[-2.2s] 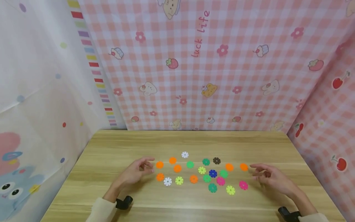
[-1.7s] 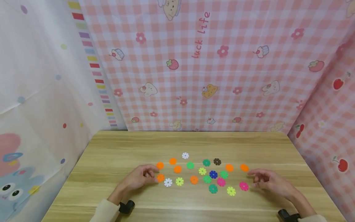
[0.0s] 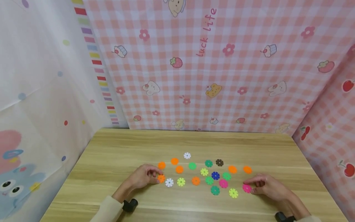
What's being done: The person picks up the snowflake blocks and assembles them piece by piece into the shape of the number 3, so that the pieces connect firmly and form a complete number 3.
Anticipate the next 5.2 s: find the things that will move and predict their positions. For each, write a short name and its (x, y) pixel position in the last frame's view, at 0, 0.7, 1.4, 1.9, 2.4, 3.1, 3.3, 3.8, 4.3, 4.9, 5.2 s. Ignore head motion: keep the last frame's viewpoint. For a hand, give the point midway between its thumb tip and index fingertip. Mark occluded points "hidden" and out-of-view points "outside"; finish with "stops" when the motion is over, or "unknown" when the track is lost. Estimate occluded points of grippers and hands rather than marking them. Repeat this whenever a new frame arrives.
orange snowflake block: (161, 179) (161, 175) (169, 166) (176, 163) (184, 163) (188, 164) (188, 164) (188, 164) stops
pink snowflake block: (247, 188) (246, 183) (223, 168) (208, 160) (201, 161) (196, 165) stops
left hand: (161, 175) (160, 170) (169, 162) (175, 159) (183, 158) (186, 159) (187, 159) (187, 160) stops
right hand: (243, 184) (245, 178) (221, 164) (207, 156) (201, 157) (196, 162) (194, 163) (196, 164) stops

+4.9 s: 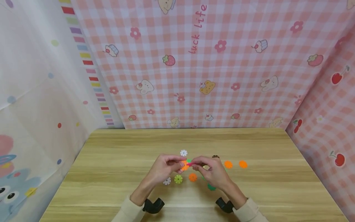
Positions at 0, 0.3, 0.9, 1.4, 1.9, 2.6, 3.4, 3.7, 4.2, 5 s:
orange snowflake block: (185, 165) (184, 164) (183, 163) (183, 164) (183, 164) (176, 165) (170, 163) (169, 165) (170, 165) (171, 167)
pink snowflake block: (190, 165) (191, 164) (189, 164) (188, 164) (187, 164) (181, 162) (176, 161) (174, 161) (174, 163) (177, 163)
orange snowflake block: (192, 177) (192, 177) (192, 177) (192, 177) (192, 177) (192, 177) (192, 177) (192, 178) (194, 177) (190, 166)
left hand: (184, 160) (183, 160) (183, 159) (183, 159) (182, 160) (174, 163) (172, 161) (172, 162) (173, 162) (178, 161)
right hand: (189, 164) (191, 163) (189, 163) (189, 163) (189, 163) (194, 164) (191, 172) (191, 173) (192, 174) (191, 161)

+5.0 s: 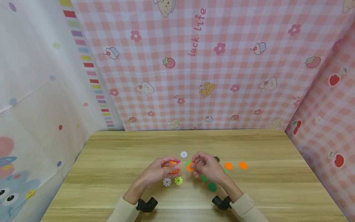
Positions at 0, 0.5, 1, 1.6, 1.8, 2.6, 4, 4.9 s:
orange snowflake block: (171, 168) (175, 168) (176, 168) (175, 168) (174, 167) (174, 169) (161, 172) (161, 173)
pink snowflake block: (177, 164) (181, 167) (182, 167) (182, 167) (181, 166) (180, 167) (165, 166) (165, 166)
orange snowflake block: (190, 167) (189, 162) (188, 162) (187, 163) (187, 163) (186, 164) (169, 160) (169, 161)
left hand: (178, 162) (182, 165) (182, 166) (182, 165) (183, 164) (182, 164) (168, 157) (169, 159)
right hand: (191, 162) (189, 157) (188, 159) (187, 159) (187, 159) (185, 162) (177, 173) (178, 177)

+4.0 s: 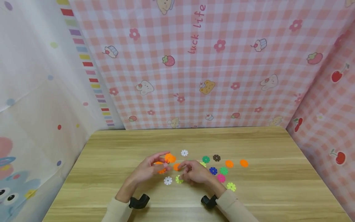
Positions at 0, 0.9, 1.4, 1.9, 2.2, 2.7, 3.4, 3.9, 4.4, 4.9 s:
orange snowflake block: (162, 171) (162, 172) (163, 172) (168, 173) (171, 174) (174, 175) (174, 176) (173, 177) (172, 176) (164, 173)
pink snowflake block: (166, 165) (166, 165) (167, 165) (172, 167) (176, 167) (179, 168) (179, 170) (178, 171) (177, 170) (168, 166)
orange snowflake block: (169, 158) (169, 160) (170, 160) (175, 161) (179, 162) (182, 162) (183, 164) (183, 165) (181, 164) (172, 160)
yellow snowflake block: (179, 179) (180, 179) (183, 178) (185, 165) (187, 162) (191, 163) (190, 164) (189, 165) (187, 163) (178, 160)
left hand: (168, 156) (169, 158) (171, 158) (175, 158) (178, 159) (181, 159) (181, 162) (180, 163) (180, 161) (172, 159)
right hand: (178, 172) (179, 175) (181, 175) (185, 161) (188, 158) (190, 160) (189, 163) (189, 164) (187, 162) (184, 159)

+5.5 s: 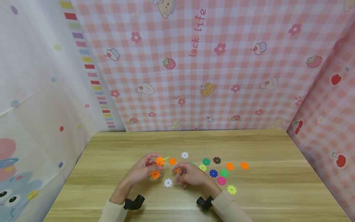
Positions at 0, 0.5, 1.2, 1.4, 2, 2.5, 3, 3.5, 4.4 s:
orange snowflake block: (155, 175) (154, 176) (152, 173) (154, 173) (158, 177) (162, 176) stops
yellow snowflake block: (166, 158) (161, 158) (161, 156) (161, 155) (167, 159) (172, 161) stops
white snowflake block: (168, 183) (168, 183) (170, 181) (169, 182) (178, 160) stops
left hand: (162, 159) (161, 159) (160, 157) (161, 156) (168, 156) (173, 159) stops
right hand: (174, 173) (167, 178) (170, 179) (171, 178) (179, 157) stops

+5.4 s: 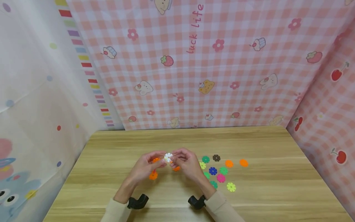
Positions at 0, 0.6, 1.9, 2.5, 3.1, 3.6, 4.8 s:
orange snowflake block: (153, 175) (143, 173) (138, 175) (140, 175) (151, 178) (162, 179) (170, 183)
pink snowflake block: hidden hidden (138, 168) (141, 169) (152, 171) (163, 172) (171, 176)
orange snowflake block: (156, 161) (143, 158) (137, 160) (140, 161) (152, 165) (163, 166) (172, 170)
yellow snowflake block: (163, 158) (150, 156) hidden hidden hidden hidden (177, 164)
white snowflake block: (168, 157) (155, 153) (150, 153) (152, 154) (162, 154) (172, 155) (182, 159)
orange snowflake block: (159, 165) (159, 165) (161, 163) (163, 165) (172, 156) (180, 156) (189, 160)
left hand: (166, 154) (154, 150) (149, 151) (151, 151) (161, 151) (171, 152) (180, 156)
right hand: (171, 154) (161, 158) (159, 162) (163, 160) (173, 152) (181, 154) (189, 160)

